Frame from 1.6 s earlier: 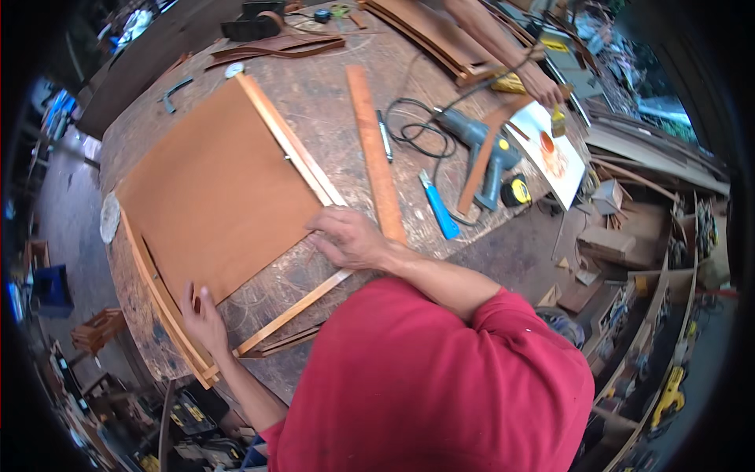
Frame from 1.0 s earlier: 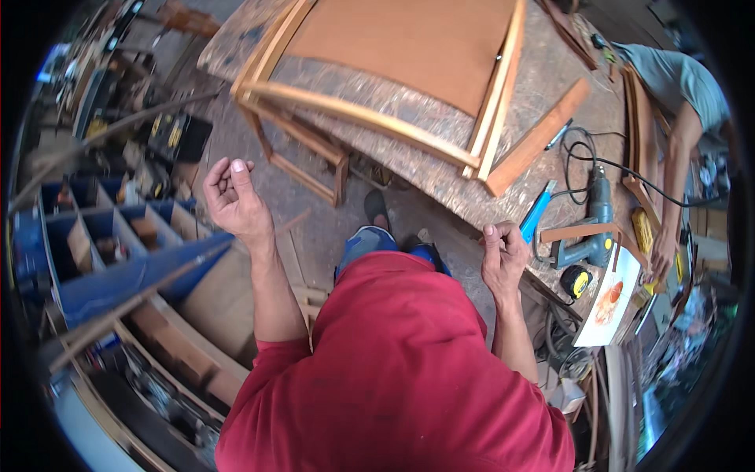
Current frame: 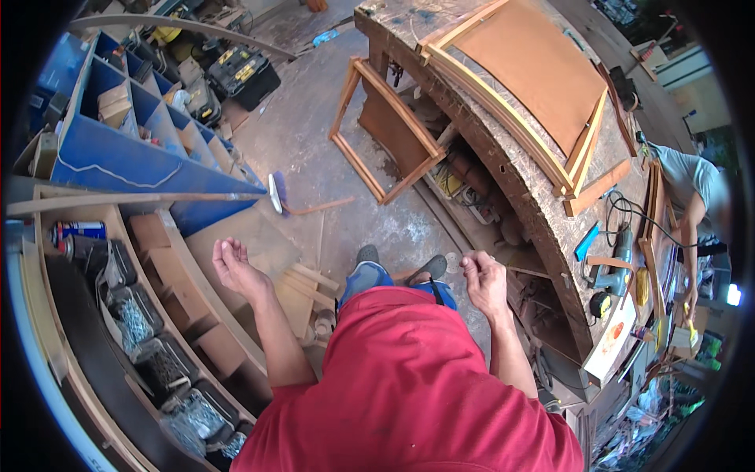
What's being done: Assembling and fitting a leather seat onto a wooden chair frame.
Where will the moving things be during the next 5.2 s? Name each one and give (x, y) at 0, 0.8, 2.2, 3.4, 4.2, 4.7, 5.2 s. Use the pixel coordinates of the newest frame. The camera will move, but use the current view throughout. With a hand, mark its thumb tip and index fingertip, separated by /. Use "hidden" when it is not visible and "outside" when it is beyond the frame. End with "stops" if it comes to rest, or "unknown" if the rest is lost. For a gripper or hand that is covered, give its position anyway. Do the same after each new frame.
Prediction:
wide brown leather strip: (618, 109) (618, 109) (620, 107) (621, 129) (495, 151) (474, 161) (543, 199)
narrow brown leather strip: (617, 108) (617, 108) (617, 105) (618, 109) (582, 241) (585, 211) (566, 214)
left hand: (222, 243)/(218, 239) (293, 166)/(269, 156) (501, 163)/(485, 140) (553, 130)/(549, 121) (495, 151)/(505, 124) (481, 165)/(487, 157) (540, 227)/(546, 193)
right hand: (468, 261)/(469, 263) (494, 283)/(501, 275) (617, 126)/(620, 125) (628, 121)/(626, 108) (598, 244)/(591, 229) (580, 226)/(580, 221) (548, 231)/(550, 218)

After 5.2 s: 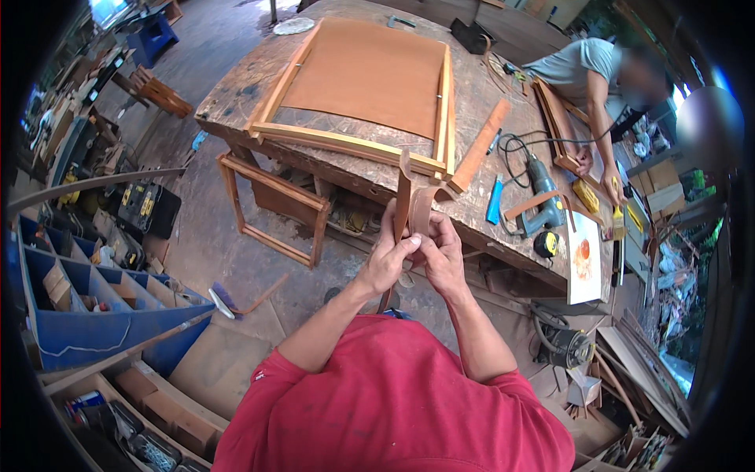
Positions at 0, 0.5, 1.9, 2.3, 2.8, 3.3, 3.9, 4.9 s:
wide brown leather strip: (402, 206) (418, 205) (410, 195) (413, 201) (392, 212) (407, 223) (411, 216) (431, 237)
narrow brown leather strip: (425, 210) (470, 210) (442, 203) (457, 202) (415, 203) (430, 220) (437, 203) (449, 223)
left hand: (410, 235)/(403, 200) (442, 226)/(420, 215) (430, 206)/(420, 190) (426, 216)/(422, 205) (422, 226)/(416, 216) (418, 219)/(414, 209) (428, 218)/(426, 211) (441, 251)/(428, 224)
right hand: (421, 233)/(418, 220) (459, 233)/(458, 220) (437, 230)/(443, 223) (449, 226)/(456, 206) (430, 244)/(434, 213) (440, 238)/(431, 217) (447, 228)/(440, 211) (431, 256)/(426, 245)

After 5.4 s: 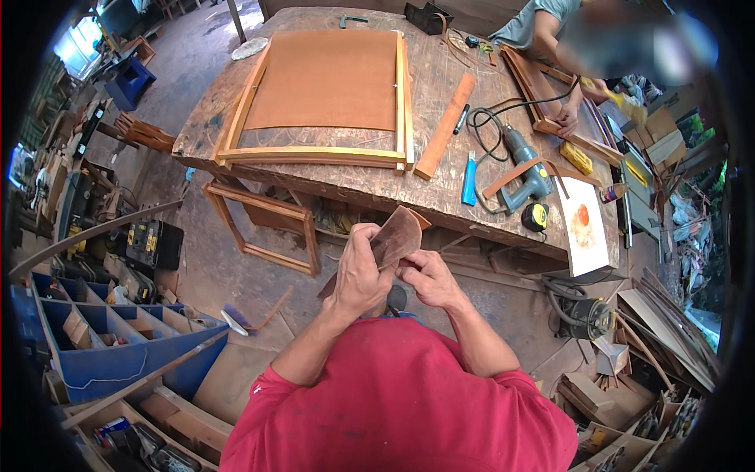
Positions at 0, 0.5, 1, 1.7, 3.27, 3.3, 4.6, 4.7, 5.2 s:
wide brown leather strip: (389, 242) (348, 270) (425, 273) (390, 277) (427, 253) (428, 251) (425, 237) (422, 239) (417, 240)
narrow brown leather strip: (419, 222) (330, 246) (422, 258) (388, 262) (417, 227) (418, 226) (399, 220) (402, 215) (399, 209)
left hand: (394, 253)/(377, 230) (413, 267)/(393, 232) (347, 286)/(343, 280) (281, 285)/(272, 278) (430, 240)/(427, 238) (430, 239)/(427, 238) (401, 233)/(400, 226) (406, 231)/(405, 222) (403, 228)/(411, 225)
right hand: (400, 268)/(389, 258) (432, 230)/(430, 222) (525, 228)/(524, 216) (530, 242)/(532, 228) (462, 218)/(461, 212) (463, 214)/(464, 207) (422, 233)/(421, 227) (417, 235)/(417, 227) (439, 235)/(418, 235)

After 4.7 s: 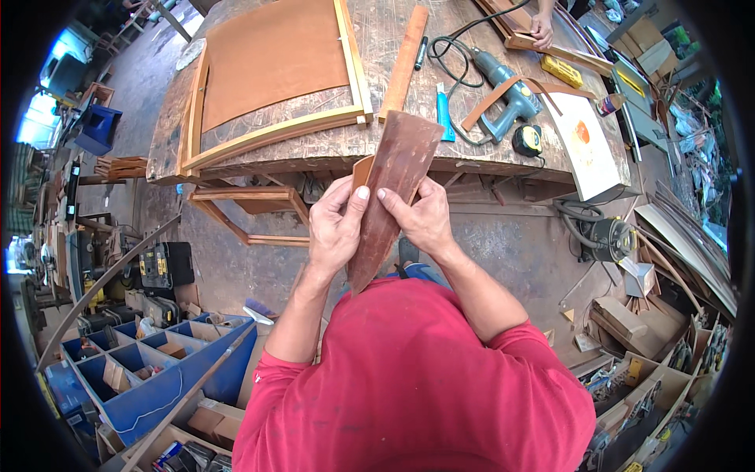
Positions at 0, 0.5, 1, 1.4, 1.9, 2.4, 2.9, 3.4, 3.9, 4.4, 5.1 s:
wide brown leather strip: (392, 195) (384, 198) (383, 197) (389, 193) (397, 181) (421, 191) (417, 209) (419, 200) (432, 211) (408, 182) (355, 204)
narrow brown leather strip: (361, 173) (354, 170) (354, 168) (357, 175) (357, 176) (376, 197) (349, 231) (310, 254) (290, 242) (251, 213) (342, 201)
left hand: (368, 191)/(368, 180) (362, 189)/(374, 182) (359, 185)/(374, 185) (370, 192)/(375, 186) (370, 193)/(373, 185) (387, 211)/(386, 203) (360, 254)/(360, 242) (302, 248)/(302, 238) (288, 231)/(278, 223) (256, 210)/(257, 200) (362, 220)/(354, 179)
right hand: (385, 191)/(385, 182) (406, 186)/(385, 191) (409, 182)/(384, 182) (390, 197)/(386, 185) (388, 205)/(384, 194) (438, 158)/(425, 158) (491, 134)/(484, 125) (546, 173)/(545, 167) (557, 189)/(549, 204) (503, 148)/(510, 132) (336, 231)/(360, 167)

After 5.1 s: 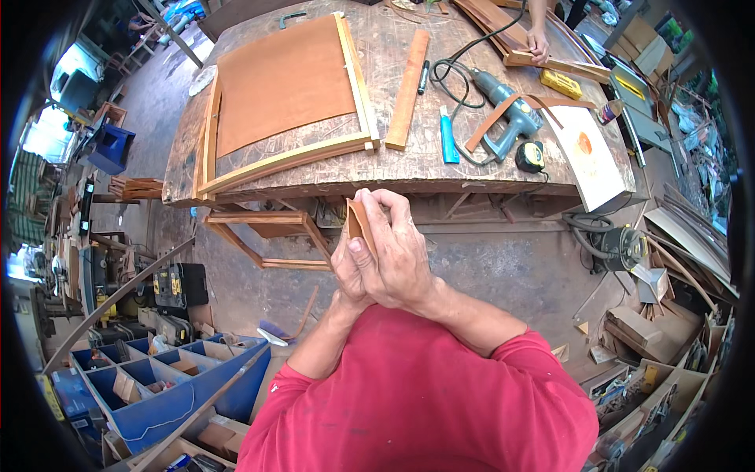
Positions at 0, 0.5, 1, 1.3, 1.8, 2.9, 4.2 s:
wide brown leather strip: (363, 227) (352, 238) (322, 251) (325, 264) (331, 268) (348, 273) (363, 269)
narrow brown leather strip: (352, 224) (344, 238) (304, 239) (304, 265) (310, 276) hidden hidden
left hand: (371, 241)/(363, 203) (318, 255)/(350, 204) (310, 257)/(318, 229) (299, 276)/(303, 258) (301, 291)/(309, 271) (326, 283)/(332, 271) (334, 262)/(349, 251)
right hand: (346, 251)/(366, 192) (335, 286)/(366, 200) (332, 289)/(338, 219) (339, 261)/(339, 247) (360, 271)/(350, 262) (360, 266)/(361, 258) (371, 255)/(371, 245)

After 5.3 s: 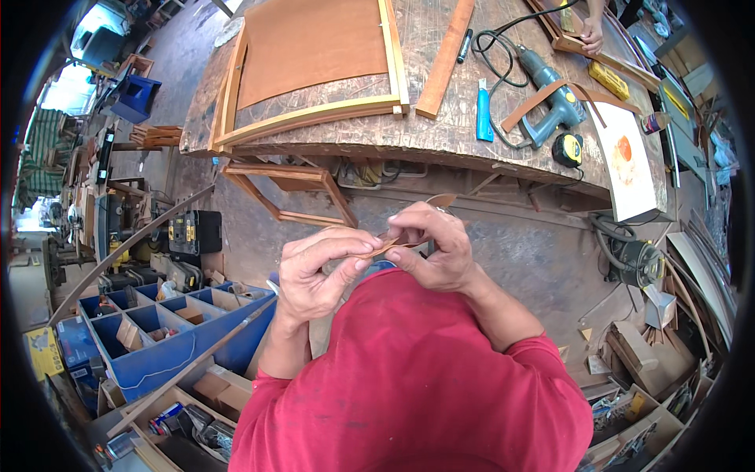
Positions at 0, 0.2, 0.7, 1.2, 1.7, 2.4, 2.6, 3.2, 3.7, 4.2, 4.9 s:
wide brown leather strip: (380, 248) (377, 249) (381, 229) (455, 233) (418, 248) (403, 227) (418, 219) (426, 211) (410, 265) (420, 301) (438, 203)
narrow brown leather strip: hidden hidden (384, 204) (368, 225) (387, 222) (353, 211) (366, 217) (370, 205) (388, 226) (392, 253) (365, 180)
left hand: (366, 258)/(368, 246) (371, 254)/(372, 242) (373, 248)/(354, 229) (448, 277)/(448, 265) (409, 244)/(371, 205) (382, 219)/(374, 205) (376, 216)/(380, 205) (366, 204)/(379, 196) (386, 236)/(398, 232) (400, 280)/(413, 263) (371, 177)/(371, 165)
right hand: (387, 250)/(396, 238) (387, 255)/(390, 243) (401, 224)/(409, 217) (455, 212)/(436, 205) (427, 224)/(412, 220) (398, 249)/(388, 217) (416, 222)/(405, 203) (431, 208)/(420, 188) (408, 262)/(394, 248) (399, 297)/(373, 251) (428, 208)/(416, 183)

